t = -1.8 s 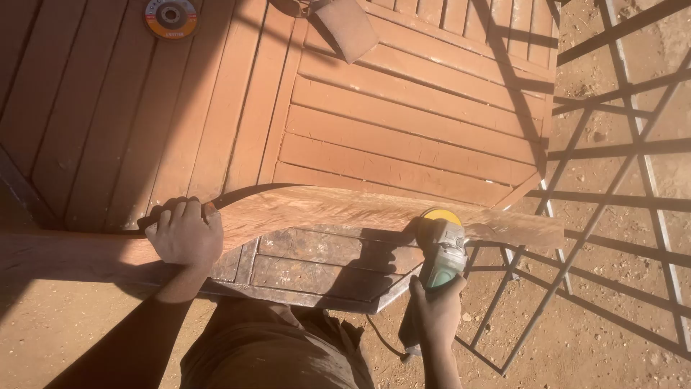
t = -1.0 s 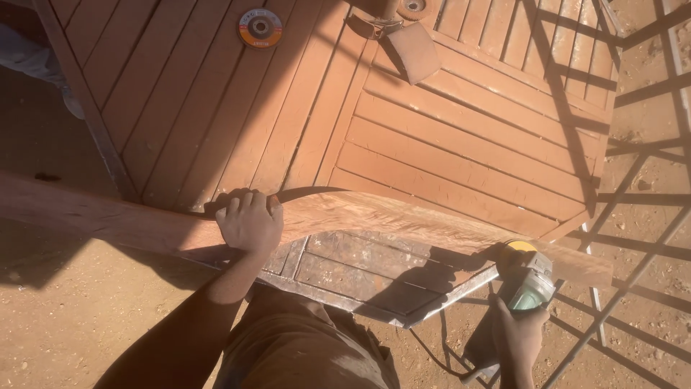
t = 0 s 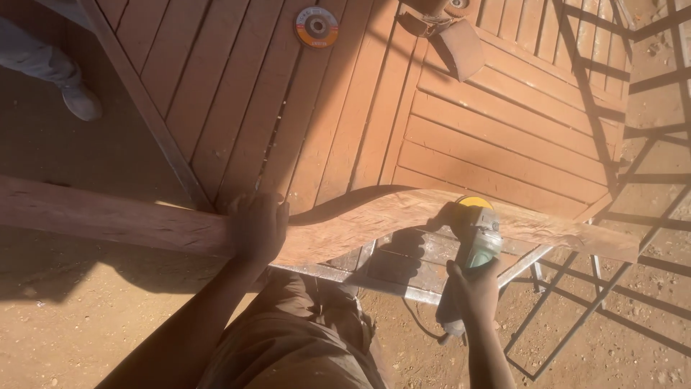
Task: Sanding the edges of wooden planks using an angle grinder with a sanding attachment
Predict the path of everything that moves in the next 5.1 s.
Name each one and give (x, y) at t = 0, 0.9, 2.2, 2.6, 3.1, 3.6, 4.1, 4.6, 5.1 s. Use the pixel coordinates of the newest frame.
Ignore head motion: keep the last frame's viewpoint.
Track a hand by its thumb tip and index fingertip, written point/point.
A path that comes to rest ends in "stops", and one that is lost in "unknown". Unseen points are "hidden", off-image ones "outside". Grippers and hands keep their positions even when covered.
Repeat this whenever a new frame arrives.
green and grey angle grinder with yellow sanding disc: (478, 252) (557, 245) (547, 234) (497, 225) (480, 224) (599, 264) (496, 223) (448, 226) (598, 241)
long curved wooden plank: (345, 227) (394, 210) (384, 215) (378, 218) (378, 218) (383, 215) (377, 219) (378, 222) (386, 215)
left hand: (282, 205)/(280, 207) (367, 234)/(354, 201) (380, 247)/(357, 207) (383, 247)/(356, 207) (381, 247)/(357, 207) (386, 248)/(355, 209) (374, 246)/(358, 211) stops
right hand: (449, 266)/(480, 265) (532, 258)/(557, 256) (522, 248)/(543, 251) (474, 249)/(499, 243) (471, 255)/(485, 246) (570, 271)/(596, 279) (474, 245)/(499, 239) (443, 256)/(463, 238) (561, 246)/(593, 258)

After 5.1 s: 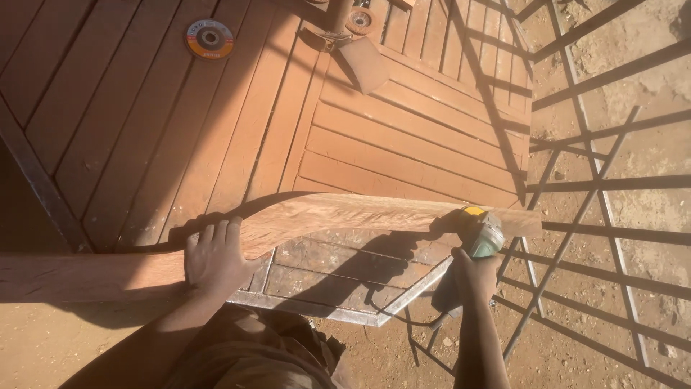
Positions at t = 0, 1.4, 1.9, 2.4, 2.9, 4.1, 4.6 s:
green and grey angle grinder with yellow sanding disc: (483, 244) (437, 261) (518, 272) (500, 260) (527, 281) (507, 279) (539, 295)
long curved wooden plank: (269, 225) (213, 225) (252, 213) (259, 211) stops
left hand: (262, 258)/(237, 221) (345, 211)/(338, 212) (379, 215)/(363, 220) stops
right hand: (448, 251)/(482, 262) (423, 282)/(442, 266) (498, 281)/(518, 283) (480, 272)/(500, 273) (506, 287)/(525, 293) (487, 289)/(504, 292) (519, 299)/(537, 308)

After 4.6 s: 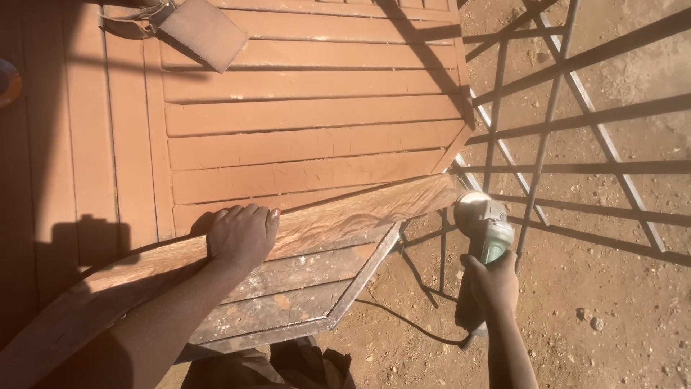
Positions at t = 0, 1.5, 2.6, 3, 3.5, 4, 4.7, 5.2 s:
green and grey angle grinder with yellow sanding disc: (489, 247) (397, 276) (477, 278) (486, 272) (486, 284) (479, 280) (439, 272) (461, 279)
long curved wooden plank: (97, 287) (70, 306) (165, 266) (176, 262) (159, 267) (155, 268) (156, 270) (119, 290)
left hand: (274, 211)/(264, 225) (266, 210)/(259, 231) (368, 226)/(352, 223) (361, 234)/(359, 219) (363, 232)/(359, 219) (369, 227)/(357, 222) (359, 238)/(356, 227) (340, 278)/(330, 232)
right hand: (465, 260)/(492, 261) (377, 301)/(403, 290) (451, 288)/(477, 285) (462, 278)/(488, 280) (463, 300)/(491, 299) (455, 300)/(483, 295) (423, 297)/(447, 284) (436, 294)/(466, 290)

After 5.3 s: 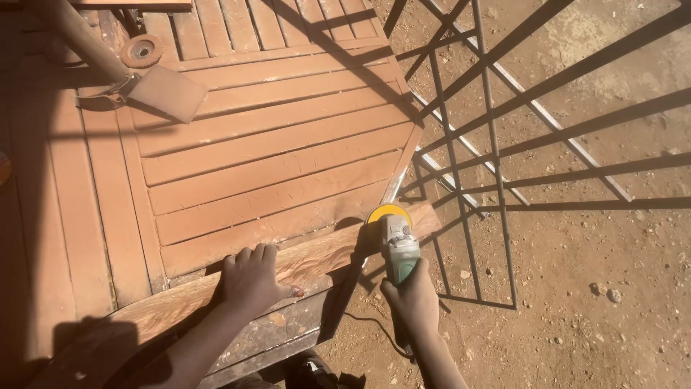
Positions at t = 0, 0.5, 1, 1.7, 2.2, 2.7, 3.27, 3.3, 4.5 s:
green and grey angle grinder with yellow sanding disc: (403, 259) (443, 266) (397, 281) (367, 283) (226, 351) (340, 318) (312, 323) (321, 319) (174, 369)
long curved wooden plank: (113, 330) (92, 350) (73, 369) (62, 377) (98, 349) (107, 343) stops
left hand: (298, 292)/(272, 253) (264, 297)/(251, 257) (262, 298)/(250, 262) (154, 351)/(108, 298) (115, 382)/(62, 350) (113, 378)/(62, 350) (111, 377)/(60, 359) (111, 377)/(59, 361) (104, 371)/(60, 369)
right hand: (388, 285)/(410, 274) (424, 285)/(449, 277) (378, 305)/(407, 290) (354, 312)/(378, 295) outside/(243, 366) (317, 347)/(352, 332) (292, 359)/(323, 334) (304, 352)/(335, 329) outside/(196, 386)

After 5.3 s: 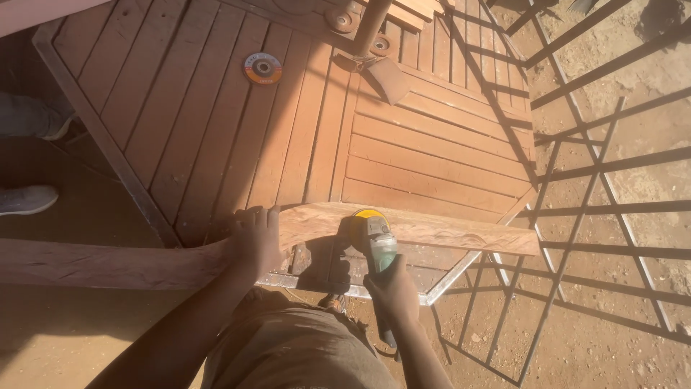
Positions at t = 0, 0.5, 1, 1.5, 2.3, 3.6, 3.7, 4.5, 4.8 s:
green and grey angle grinder with yellow sanding disc: (382, 253) (463, 270) (381, 256) (523, 275) (472, 304) (572, 321) (562, 317) (542, 323) (475, 307)
left hand: (283, 250)/(275, 209) (276, 256)/(266, 228) (269, 231)/(267, 226) (353, 249)/(358, 195) (372, 263)/(392, 235) stops
right hand: (369, 281)/(389, 272) (440, 285)/(466, 287) (376, 285)/(391, 267) (505, 287)/(517, 287) (462, 325)/(480, 314) (553, 328)/(573, 334) (542, 324)/(561, 332) (523, 332)/(543, 339) (465, 329)/(483, 323)

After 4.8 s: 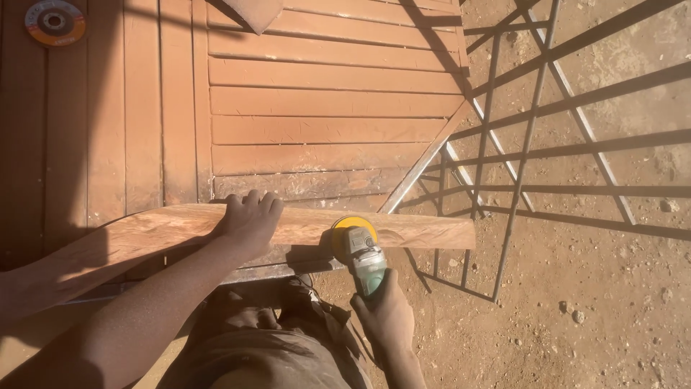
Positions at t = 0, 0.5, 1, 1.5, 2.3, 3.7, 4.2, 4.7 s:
green and grey angle grinder with yellow sanding disc: (369, 271) (412, 272) (459, 278) (406, 275) (495, 277) (260, 243) (317, 247) (180, 261)
long curved wooden plank: (135, 233) (136, 236) (131, 235) (133, 238) (140, 236) (112, 252) stops
left hand: (258, 242)/(275, 210) (257, 239)/(274, 210) (257, 238)/(274, 210) (256, 238)/(275, 208) (255, 237)/(271, 209) (95, 316)/(53, 245) (70, 314)/(48, 274) (59, 315)/(45, 291)
right hand: (357, 299)/(379, 287) (392, 295)/(418, 286) (435, 293)/(461, 296) (387, 300)/(413, 292) (472, 289)/(500, 291) (246, 275)/(272, 259) (292, 273)/(324, 263) (176, 301)/(197, 272)

